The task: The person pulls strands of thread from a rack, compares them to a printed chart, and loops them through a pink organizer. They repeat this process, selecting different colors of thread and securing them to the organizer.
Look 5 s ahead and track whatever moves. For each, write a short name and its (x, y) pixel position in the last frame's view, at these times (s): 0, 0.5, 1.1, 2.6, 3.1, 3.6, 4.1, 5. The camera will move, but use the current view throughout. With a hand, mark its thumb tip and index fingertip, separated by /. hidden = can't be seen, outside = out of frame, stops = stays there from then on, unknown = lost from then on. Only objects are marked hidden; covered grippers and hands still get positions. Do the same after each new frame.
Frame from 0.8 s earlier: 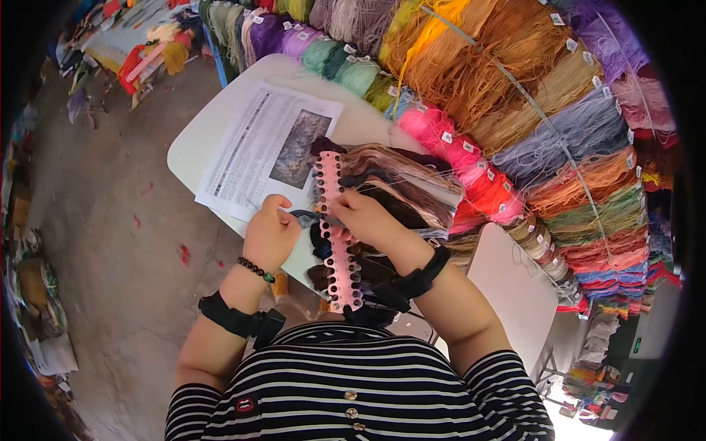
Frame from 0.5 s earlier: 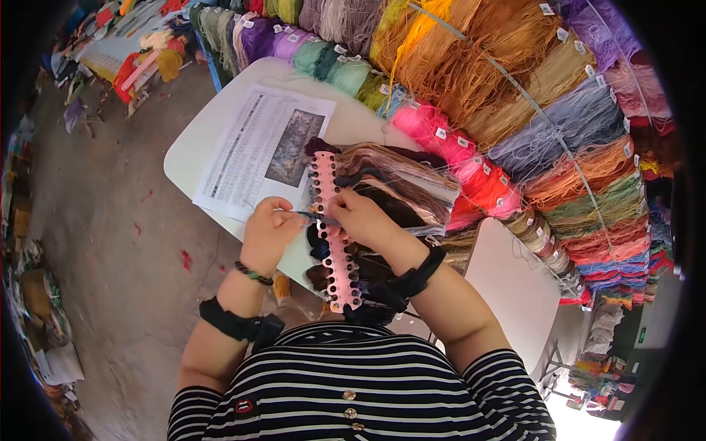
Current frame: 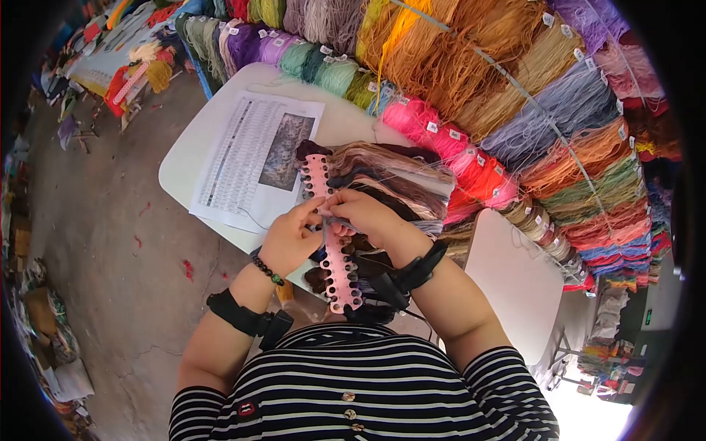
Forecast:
blue-gray thread bundle: (323, 220) (233, 229) (285, 239) stops
left hand: (313, 229)/(319, 201) (141, 238)/(148, 227) (209, 310)/(213, 308) (174, 239)/(179, 235) (216, 210)/(225, 194) (200, 197)/(204, 188) (204, 211)/(208, 201) (207, 215)/(218, 195)
right hand: (334, 212)/(329, 211) (338, 212)/(331, 207) (420, 189)/(415, 185) (533, 196)/(542, 200) (320, 233)/(332, 199) (325, 227)/(340, 196) stops

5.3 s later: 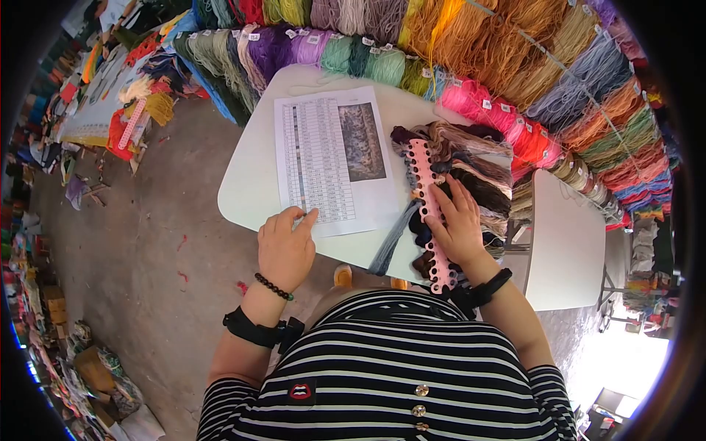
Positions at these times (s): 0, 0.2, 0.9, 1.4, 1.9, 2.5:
left hand: (305, 237)/(314, 213) (305, 237)/(314, 213) (304, 101)/(302, 81) outside outside outside

